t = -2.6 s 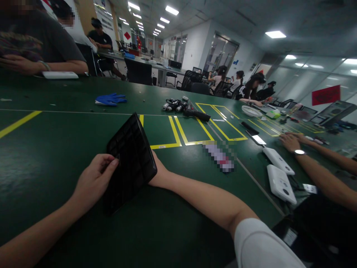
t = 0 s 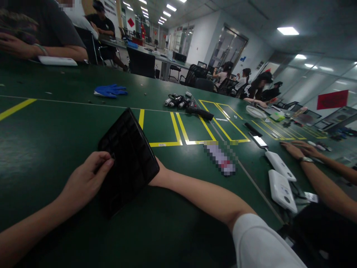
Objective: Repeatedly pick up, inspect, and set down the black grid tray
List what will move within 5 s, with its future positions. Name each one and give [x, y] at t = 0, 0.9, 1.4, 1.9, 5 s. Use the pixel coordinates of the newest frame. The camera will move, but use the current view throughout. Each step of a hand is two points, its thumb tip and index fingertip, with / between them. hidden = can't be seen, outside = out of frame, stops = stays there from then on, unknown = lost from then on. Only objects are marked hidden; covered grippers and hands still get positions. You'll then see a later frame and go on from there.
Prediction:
black grid tray: [127, 160] [108, 140] [108, 140] [107, 145] [119, 161]
left hand: [112, 161]/[110, 161] [97, 141]/[95, 145] [97, 141]/[95, 147] [97, 144]/[94, 156] [103, 161]/[101, 167]
right hand: [128, 171]/[120, 163] [114, 151]/[108, 143] [114, 152]/[109, 143] [116, 156]/[111, 147] unknown

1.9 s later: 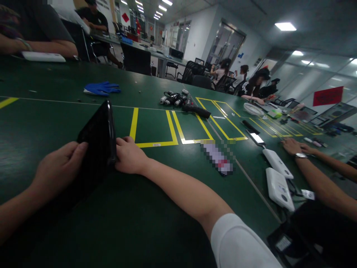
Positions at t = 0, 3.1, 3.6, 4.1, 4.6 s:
black grid tray: [97, 147] [102, 175] [101, 190] [98, 194] [100, 206]
left hand: [85, 146]/[82, 159] [91, 164]/[90, 171] [88, 174]/[87, 177] [84, 180]/[88, 181] [84, 192]/[86, 191]

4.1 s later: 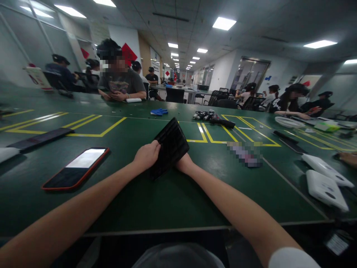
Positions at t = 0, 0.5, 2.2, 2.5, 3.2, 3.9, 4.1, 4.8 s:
black grid tray: [168, 147] [171, 148] [177, 136] [175, 140] [129, 135] stops
small black plastic part: hidden hidden hidden hidden [203, 142] [211, 143] [203, 141] [201, 141]
left hand: [159, 145]/[158, 150] [160, 150]/[158, 153] [170, 149]/[168, 140] [174, 147]/[173, 139] [135, 133]/[125, 135] [179, 156]/[184, 152] [190, 169]/[195, 169] [150, 129]/[149, 130]
right hand: [170, 153]/[165, 145] [170, 154]/[164, 153] [178, 150]/[174, 147] unknown

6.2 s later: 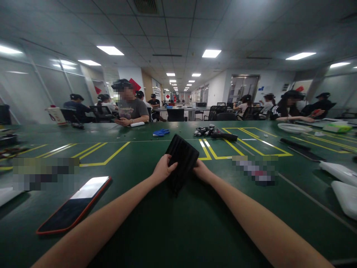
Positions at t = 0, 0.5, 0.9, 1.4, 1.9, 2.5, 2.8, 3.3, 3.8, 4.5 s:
black grid tray: [181, 162] [179, 166] [180, 166] [181, 167] [182, 167] [182, 167] [181, 167] [181, 167] [177, 162] [151, 162]
left hand: [177, 162]/[172, 158] [177, 168]/[175, 160] [165, 158]/[164, 157] [170, 161]/[169, 164] [171, 165]/[170, 164] [172, 166]/[173, 169] [173, 166]/[172, 170] [165, 162]/[164, 163] [173, 165]/[169, 161] [162, 163]/[169, 156]
right hand: [184, 167]/[181, 161] [180, 174]/[176, 166] [180, 171]/[174, 164] [180, 173]/[174, 163] [180, 173]/[174, 165] [181, 173]/[175, 166] [180, 173]/[174, 165] [181, 172]/[175, 165] [183, 171]/[176, 164] [189, 166]/[189, 156]

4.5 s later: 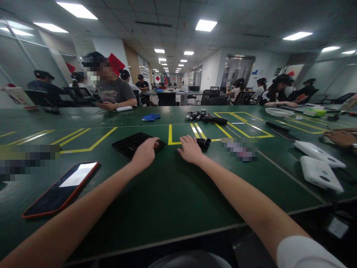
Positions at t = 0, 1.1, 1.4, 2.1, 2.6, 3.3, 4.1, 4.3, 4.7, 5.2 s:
black grid tray: [137, 146] [141, 148] [140, 148] [170, 148] stops
left hand: [151, 148]/[157, 140] [134, 139]/[132, 142] [142, 150]/[132, 152] [166, 152]/[165, 147] [153, 148]/[150, 147] [160, 151]/[157, 151] [163, 148]/[157, 155] [162, 149]/[159, 154] [161, 151]/[161, 150] [164, 153]/[163, 147]
right hand: [178, 150]/[179, 140] [196, 144]/[198, 140] [195, 144]/[197, 140] [169, 157]/[166, 151] [170, 157]/[165, 153] [169, 157]/[163, 153] unknown

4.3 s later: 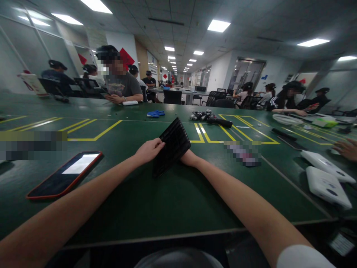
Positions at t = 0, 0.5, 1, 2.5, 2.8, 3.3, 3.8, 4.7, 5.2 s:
black grid tray: [171, 146] [171, 146] [171, 146] [134, 142] [134, 142] [138, 141] [149, 143] [169, 146] [171, 148]
left hand: [165, 145]/[162, 150] [164, 147]/[164, 146] [167, 149]/[166, 144] [168, 153]/[173, 149] [161, 153]/[164, 156] [131, 127]/[129, 129] unknown
right hand: [171, 154]/[166, 150] [173, 154]/[167, 151] [171, 154]/[166, 149] [174, 151]/[173, 145] [196, 143]/[197, 138] [196, 143]/[197, 139] [194, 143]/[195, 138] [169, 154]/[165, 147] [170, 153]/[164, 148]

